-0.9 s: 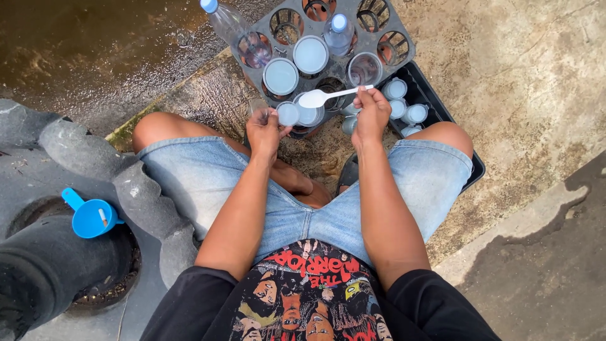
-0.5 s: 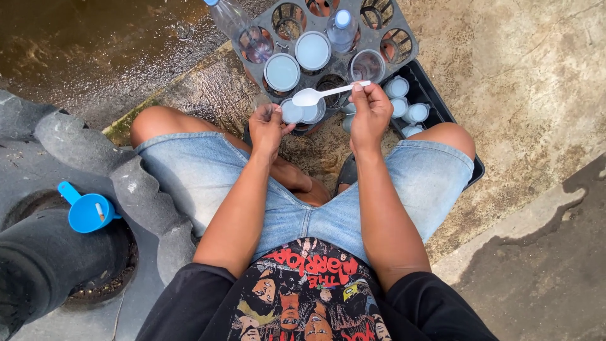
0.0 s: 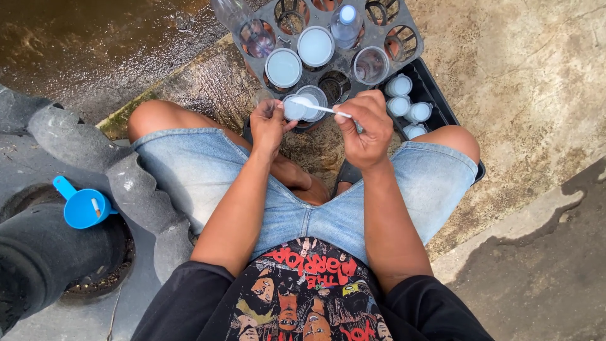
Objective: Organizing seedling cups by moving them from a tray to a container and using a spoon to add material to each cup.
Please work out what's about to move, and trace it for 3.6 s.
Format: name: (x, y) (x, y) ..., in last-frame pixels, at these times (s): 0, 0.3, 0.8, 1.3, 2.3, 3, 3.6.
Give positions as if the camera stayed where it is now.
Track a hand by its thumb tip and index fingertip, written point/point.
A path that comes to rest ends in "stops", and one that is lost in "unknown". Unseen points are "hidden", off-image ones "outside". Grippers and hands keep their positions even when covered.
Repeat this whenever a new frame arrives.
white plastic spoon: (321, 108) (331, 94) (321, 105) (314, 105) (329, 103) stops
left hand: (280, 105)/(283, 105) (279, 104)/(283, 104) (283, 104)/(286, 103) (284, 106)/(281, 89) (276, 98)/(288, 96) (284, 97)/(294, 104) (279, 96)/(285, 109)
right hand: (337, 112)/(332, 111) (346, 91)/(340, 90) (325, 102)/(326, 95) (310, 107)/(306, 98) (297, 114)/(301, 105) (303, 103)/(301, 106) (291, 118)/(296, 108)

